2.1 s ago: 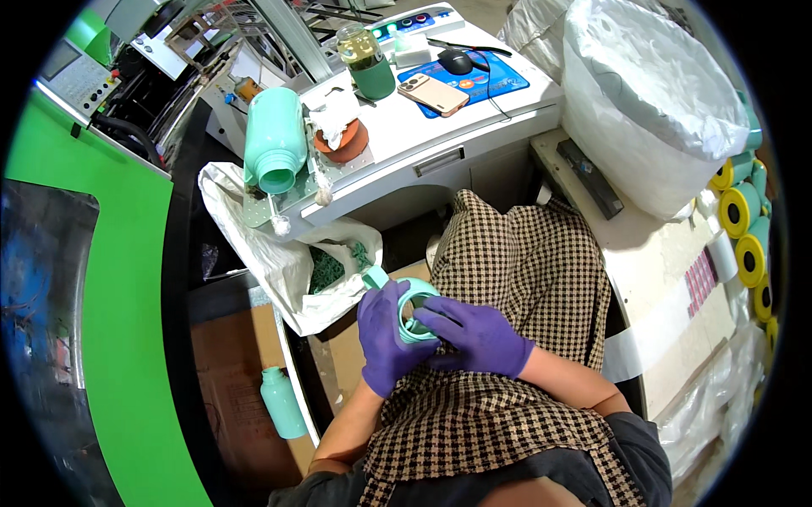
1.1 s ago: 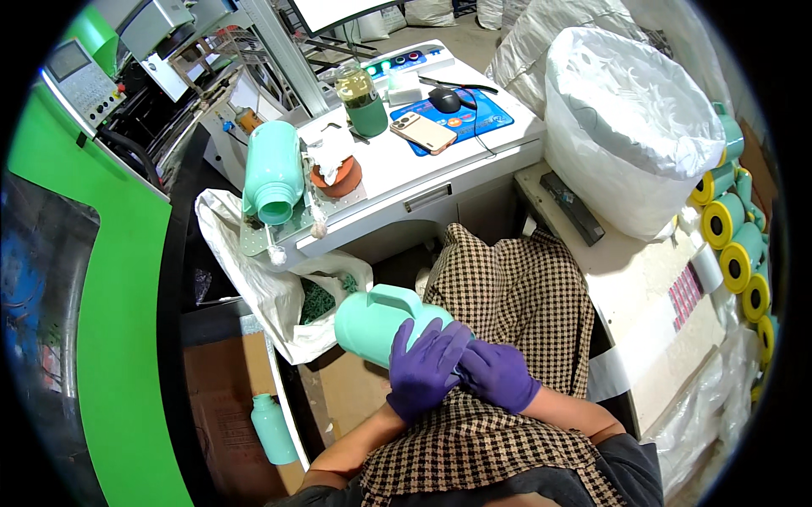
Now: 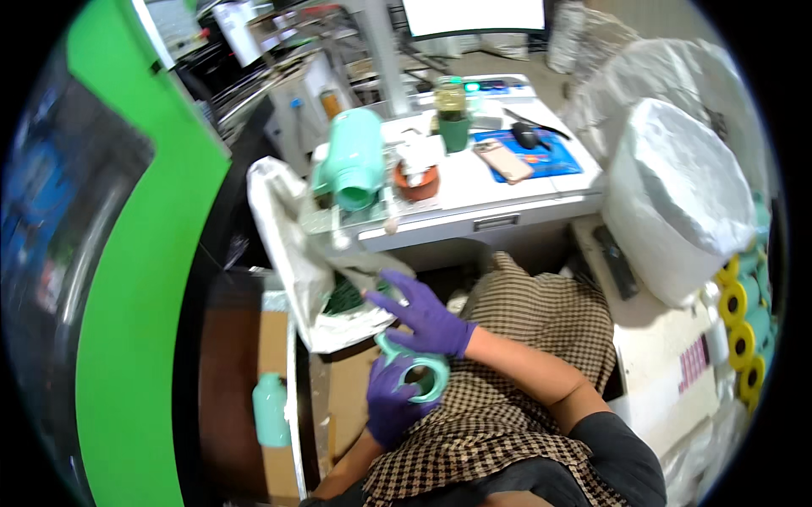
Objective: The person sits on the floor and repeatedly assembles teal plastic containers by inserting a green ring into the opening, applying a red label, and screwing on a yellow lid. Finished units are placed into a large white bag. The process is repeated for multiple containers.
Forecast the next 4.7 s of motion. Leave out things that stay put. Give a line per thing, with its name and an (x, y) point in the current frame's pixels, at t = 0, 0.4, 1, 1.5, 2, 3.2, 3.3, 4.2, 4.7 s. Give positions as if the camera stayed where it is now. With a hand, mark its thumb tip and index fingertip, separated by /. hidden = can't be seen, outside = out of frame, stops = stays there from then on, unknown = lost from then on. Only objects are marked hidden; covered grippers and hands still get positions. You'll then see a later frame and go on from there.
teal plastic jug with handle: (416, 368) (422, 357) (432, 342) (444, 325) (458, 319) (448, 320) (448, 322) (479, 332) (492, 329)
translucent white ring: hidden hidden hidden (542, 286) (472, 331) hidden hidden hidden hidden
left hand: (436, 392)/(422, 383) (437, 380)/(419, 377) (447, 363)/(429, 357) (459, 344)/(432, 302) (475, 351)/(453, 295) (494, 352)/(482, 310) (490, 353)/(481, 312) (460, 411)/(480, 408) (467, 406)/(487, 404)
right hand: (391, 333)/(370, 294) (629, 190)/(631, 171) (692, 182)/(693, 173) (553, 311)/(554, 293) (481, 352)/(473, 338) (485, 351)/(471, 338) (481, 353)/(469, 339) (658, 372)/(667, 363) (677, 386)/(680, 387)

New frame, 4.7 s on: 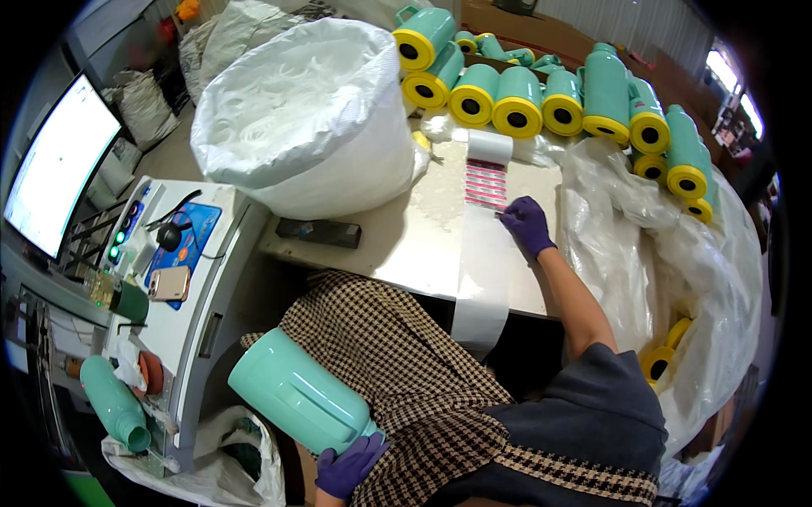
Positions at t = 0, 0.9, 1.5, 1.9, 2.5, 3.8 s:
teal plastic jug with handle: (302, 394) (299, 404) outside outside (108, 413) hidden
teal plastic jug with handle: (114, 402) (114, 402) (114, 402) (171, 459) (356, 409) (328, 399)
small red label: (499, 208) (280, 372) hidden hidden hidden hidden
left hand: (362, 451)/(371, 434) (342, 443)/(382, 425) outside outside (150, 412)/(123, 418) (260, 417)/(242, 399)
right hand: (501, 216)/(505, 212) (276, 366)/(283, 357) (173, 433)/(150, 441) (231, 448)/(218, 450) (410, 379)/(405, 354) (656, 329)/(662, 327)

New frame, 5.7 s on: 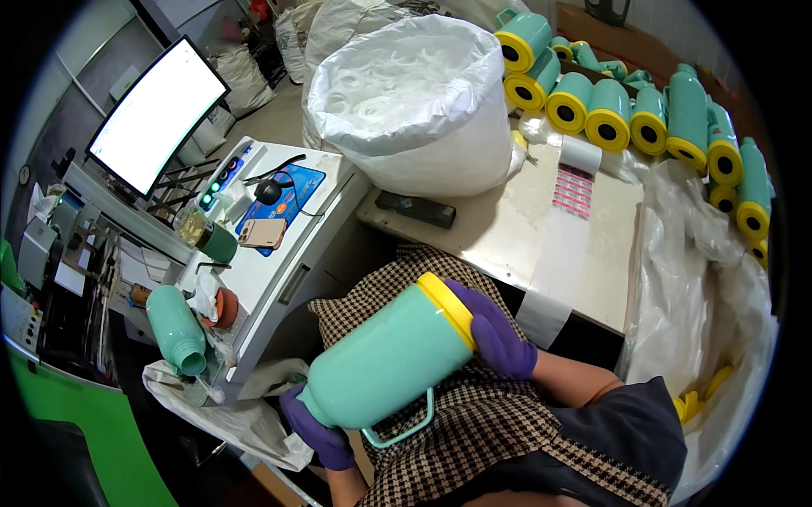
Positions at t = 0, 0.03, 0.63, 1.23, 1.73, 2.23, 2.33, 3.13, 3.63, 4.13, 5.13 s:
teal plastic jug with handle: (383, 359) (383, 359) (382, 357) (585, 79) (610, 49) hidden hidden hidden hidden hidden hidden
teal plastic jug with handle: outside outside outside outside outside outside outside outside (305, 403) (303, 415) (312, 410)
yellow round lid: (448, 309) (450, 311) (449, 321) (564, 147) hidden hidden hidden hidden hidden hidden hidden
small teal plastic sprue: hidden hidden hidden hidden hidden hidden hidden hidden (376, 371) (343, 402) (432, 373)
left hand: (331, 398)/(308, 388) (328, 397)/(307, 387) (323, 383)/(301, 372) (363, 359)/(348, 340) (400, 366)/(394, 356) (375, 376)/(366, 364) (340, 411)/(333, 401) outside (343, 442)/(309, 436) (366, 402)/(307, 389) (400, 390)/(379, 363)
right hand: (472, 323)/(451, 283) (469, 315)/(450, 279) (468, 326)/(460, 263) (602, 138)/(572, 122) (421, 230)/(391, 223) (403, 303)/(388, 306) (403, 302)/(389, 304) (396, 312)/(385, 307) (366, 416)/(330, 346) (387, 432)/(348, 385) (410, 391)/(402, 377)

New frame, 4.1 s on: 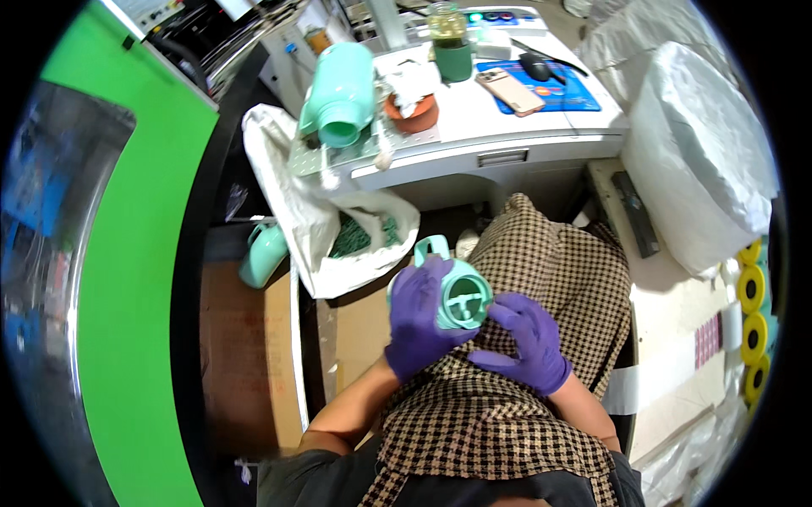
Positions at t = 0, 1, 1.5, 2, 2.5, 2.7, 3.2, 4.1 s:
teal plastic jug with handle: (447, 292) (437, 301) (417, 319) (384, 342) (481, 312) (492, 313) (479, 292) (502, 272)
small teal plastic sprue: (464, 303) (595, 371) (666, 407) hidden hidden hidden hidden hidden
left hand: (477, 319)/(451, 262) (505, 335)/(526, 302) (482, 323)/(470, 287) (429, 346)/(405, 338) (451, 320)/(426, 316) (456, 320)/(434, 316) (456, 304)/(423, 259) (484, 308)/(477, 266)
right hand: (467, 363)/(492, 296) (510, 345)/(520, 328) (647, 410)/(632, 410) (396, 273)/(368, 228) (712, 131)/(715, 121) (711, 153)/(718, 151) (649, 218)/(657, 220) (481, 319)/(469, 307)

